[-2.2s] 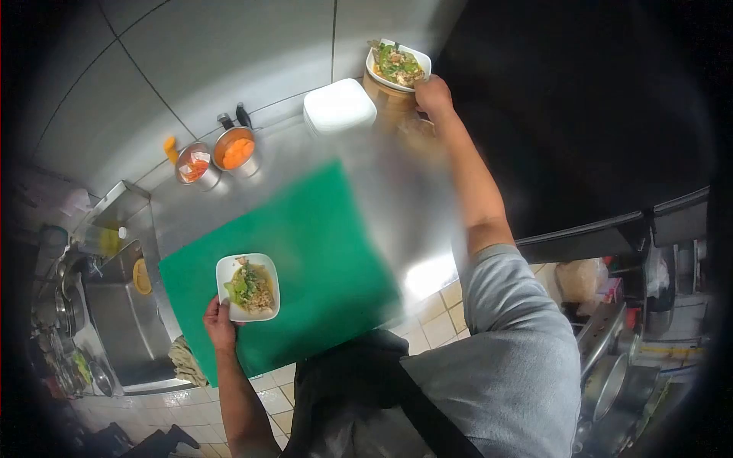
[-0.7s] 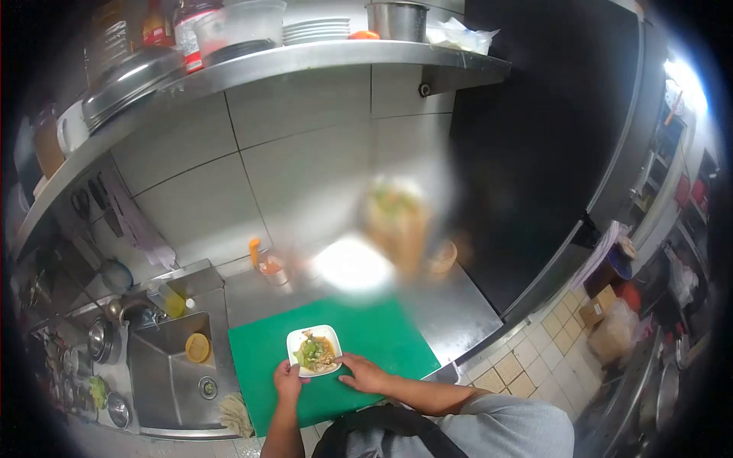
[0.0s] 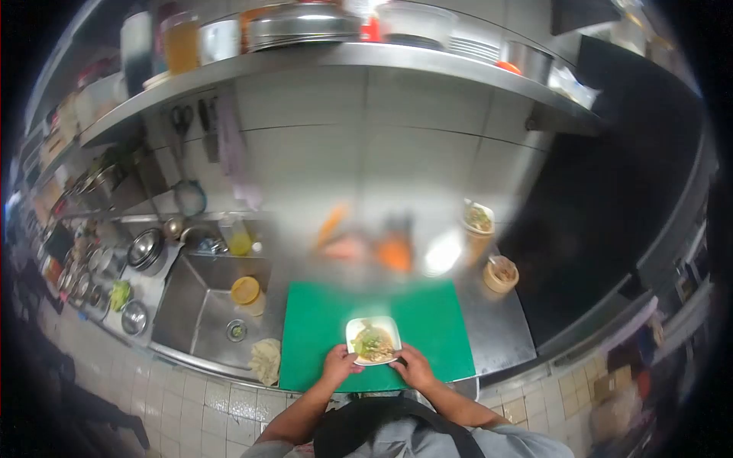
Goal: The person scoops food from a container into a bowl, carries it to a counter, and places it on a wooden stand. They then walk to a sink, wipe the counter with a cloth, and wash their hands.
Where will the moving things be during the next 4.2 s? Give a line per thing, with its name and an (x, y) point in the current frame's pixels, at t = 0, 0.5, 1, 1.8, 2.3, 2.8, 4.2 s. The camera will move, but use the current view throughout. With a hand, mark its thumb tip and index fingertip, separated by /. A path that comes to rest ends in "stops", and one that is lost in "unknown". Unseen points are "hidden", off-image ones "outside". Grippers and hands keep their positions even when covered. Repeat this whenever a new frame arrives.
white square bowl of food with greens and broth: (373, 341) (375, 340) (446, 298) (594, 111) hidden hidden hidden
left hand: (355, 351)/(354, 345) (355, 348)/(356, 344) (352, 343)/(355, 342) (353, 343)/(355, 342) (352, 342)/(354, 341) (351, 341)/(353, 340) outside
right hand: (393, 362)/(397, 353) (391, 361)/(397, 355) (480, 316)/(488, 308) (617, 119)/(622, 120) (586, 95)/(592, 97) (570, 95)/(570, 89) (287, 395)/(279, 390)

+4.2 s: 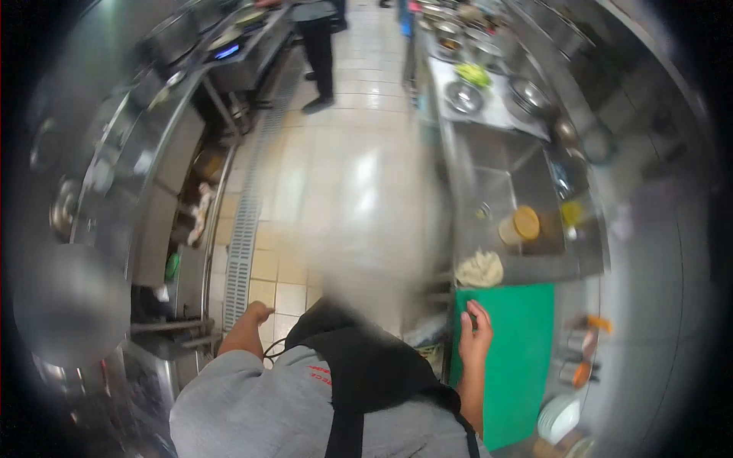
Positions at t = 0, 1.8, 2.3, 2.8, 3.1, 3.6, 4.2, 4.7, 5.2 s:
left hand: (277, 308)/(266, 309) (236, 353)/(242, 356) (243, 363)/(251, 365) (235, 346)/(244, 349) (235, 345)/(244, 347) (224, 368)/(228, 369) (218, 359)/(221, 360) (239, 331)/(241, 337) (242, 323)/(238, 327)
right hand: (465, 313)/(469, 302) (269, 206)/(268, 207) (244, 211)/(247, 213) (230, 212)/(234, 213) (241, 203)/(244, 204) (243, 239)/(241, 238) (274, 237)/(283, 240) (318, 215)/(325, 218) (327, 208)/(334, 214)

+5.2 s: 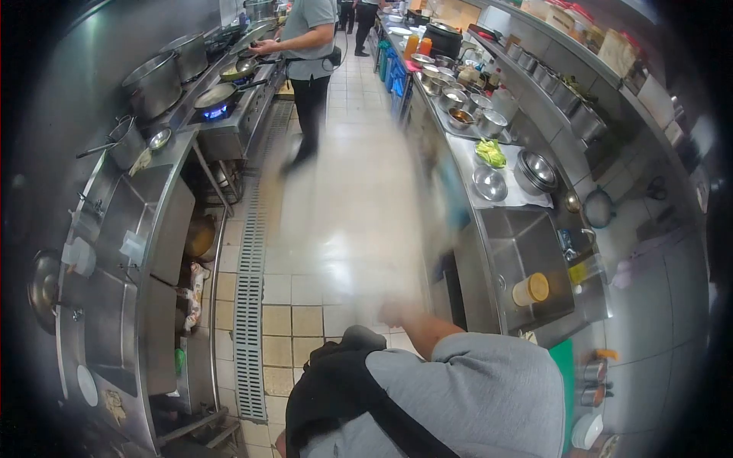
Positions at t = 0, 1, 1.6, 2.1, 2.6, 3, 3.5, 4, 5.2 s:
left hand: (291, 428)/(287, 432) outside (344, 451)/(342, 451) (354, 444)/(350, 444) (348, 444)/(349, 444) (353, 448)/(352, 450) (281, 443)/(278, 440) (238, 429)/(239, 426) (333, 454)/(339, 456)
right hand: (382, 317)/(389, 321) (378, 351)/(384, 353) (375, 324)/(377, 321) (409, 321)/(417, 322) (403, 325)/(408, 323) (400, 323)/(405, 323) (331, 317)/(337, 317) (349, 336)/(356, 338) (415, 340)/(415, 339)

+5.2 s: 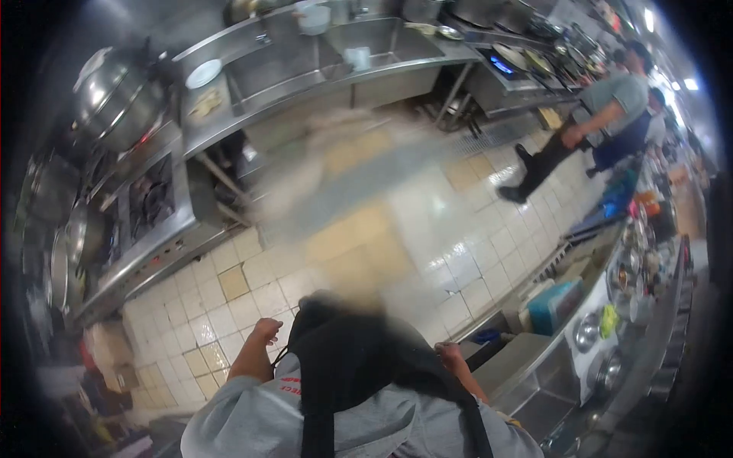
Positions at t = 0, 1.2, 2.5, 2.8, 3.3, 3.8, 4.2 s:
left hand: (280, 318)/(279, 325) (240, 352)/(242, 351) (245, 349)/(243, 342) (243, 352)/(241, 348) (233, 337)/(238, 344) (205, 314)/(206, 308) (65, 273)/(58, 240)
right hand: (435, 343)/(434, 343) (373, 312)/(375, 314) (362, 324)/(364, 327) (363, 321)/(363, 324) (364, 324)/(366, 323) (380, 300)/(382, 299) (446, 301)/(428, 262)

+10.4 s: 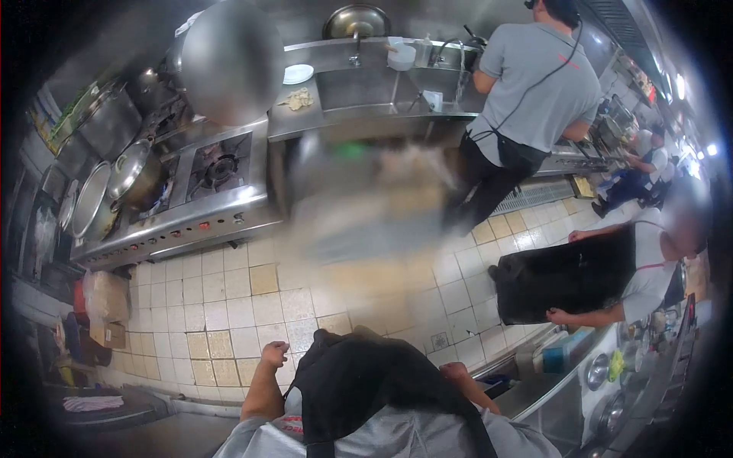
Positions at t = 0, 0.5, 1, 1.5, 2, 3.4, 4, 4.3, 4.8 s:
left hand: (289, 343)/(286, 343) (252, 347)/(250, 346) (253, 353)/(253, 354) (260, 348)/(259, 348) (289, 354)/(290, 350) (311, 358)/(307, 353) (313, 350)/(310, 349) stops
right hand: (438, 366)/(440, 368) (394, 343)/(395, 345) (397, 358)/(400, 357) (407, 373)/(407, 363) (434, 358)/(433, 364) (453, 354)/(453, 356) (451, 357)/(452, 358) (452, 362)/(451, 359) (450, 354)/(449, 355)

